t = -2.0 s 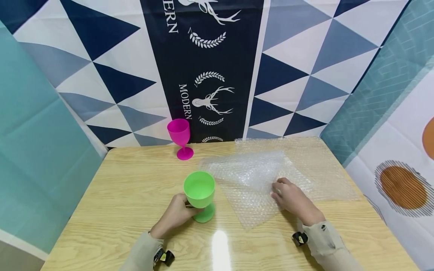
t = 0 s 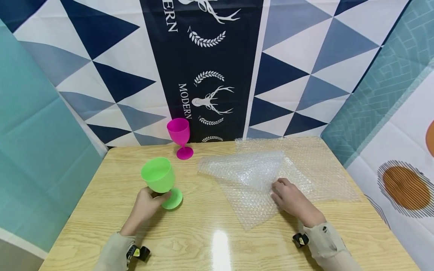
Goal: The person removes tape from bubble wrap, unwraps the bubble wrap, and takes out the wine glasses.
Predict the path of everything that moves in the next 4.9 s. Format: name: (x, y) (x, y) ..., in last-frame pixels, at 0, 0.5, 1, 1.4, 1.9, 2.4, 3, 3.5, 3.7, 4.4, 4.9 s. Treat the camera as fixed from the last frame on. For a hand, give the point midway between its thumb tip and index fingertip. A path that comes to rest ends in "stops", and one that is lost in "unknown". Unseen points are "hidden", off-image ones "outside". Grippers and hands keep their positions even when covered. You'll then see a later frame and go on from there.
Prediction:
green plastic wine glass: (161, 181) (158, 180) (156, 179) (154, 178) (154, 174) (153, 173) (151, 171) (147, 166) (146, 164) stops
left hand: (176, 191) (174, 189) (171, 187) (171, 187) (170, 184) (168, 183) (165, 180) (162, 176) (161, 175) (159, 174) (158, 173)

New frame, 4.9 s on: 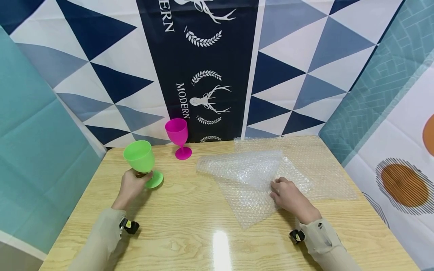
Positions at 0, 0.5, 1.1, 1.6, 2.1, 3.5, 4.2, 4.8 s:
green plastic wine glass: (142, 162) (142, 161) (145, 158) (145, 158) (146, 157) (145, 156) stops

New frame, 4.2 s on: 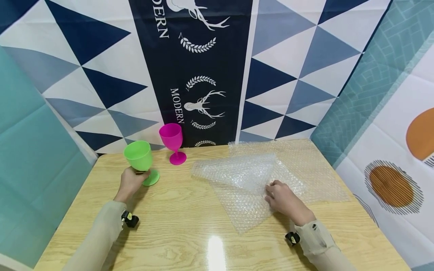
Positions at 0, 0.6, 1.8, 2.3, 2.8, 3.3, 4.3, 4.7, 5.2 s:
green plastic wine glass: (140, 160) (141, 159) (145, 155) (144, 153) (143, 150) (145, 148) (147, 147) (149, 147) (150, 146)
left hand: (154, 171) (154, 171) (157, 166) (158, 163) (159, 160) (160, 160) (160, 158) stops

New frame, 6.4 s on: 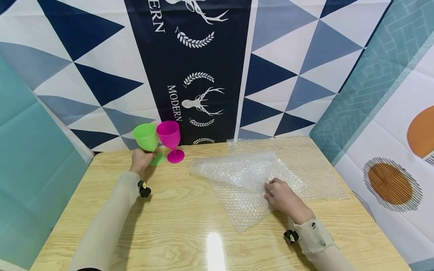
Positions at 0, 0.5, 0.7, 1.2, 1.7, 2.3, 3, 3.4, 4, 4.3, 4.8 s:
left hand: (160, 153) (159, 152) (157, 151) (154, 162) (157, 169) (175, 172) (207, 176) (213, 175) (203, 171) (199, 175) (189, 185)
right hand: (271, 191) (271, 191) (272, 191) (274, 191) (277, 191) (277, 208) (277, 211) (280, 212) (291, 202) (296, 197) (302, 192)

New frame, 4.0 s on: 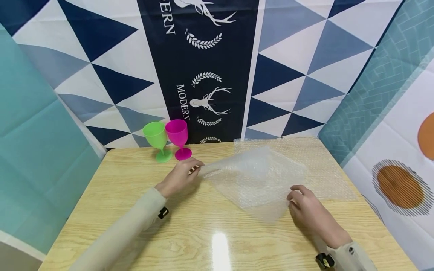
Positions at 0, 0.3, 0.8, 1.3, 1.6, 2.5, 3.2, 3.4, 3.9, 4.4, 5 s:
clear bubble wrap sheet: (258, 182) (252, 182) (245, 180) (248, 182) (248, 182) (250, 177) (259, 169) (264, 167) (274, 165) (278, 165) (283, 166)
left hand: (209, 168) (205, 171) (195, 181) (199, 193) (201, 195) (205, 193) (211, 187) (216, 185) (227, 181) (232, 181) (238, 183)
right hand: (295, 201) (301, 197) (307, 192) (312, 194) (312, 194) (312, 188) (324, 181) (329, 179) (338, 178) (342, 177) (346, 177)

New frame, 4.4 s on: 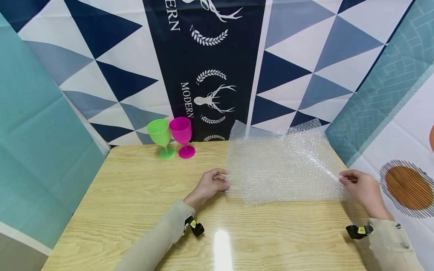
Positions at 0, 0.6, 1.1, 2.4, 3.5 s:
clear bubble wrap sheet: (283, 164) (288, 165) (293, 166) (293, 167) (292, 169)
left hand: (236, 180) (242, 182) (248, 182) (252, 183) (254, 183)
right hand: (348, 177) (353, 177) (357, 178) (359, 172) (340, 180)

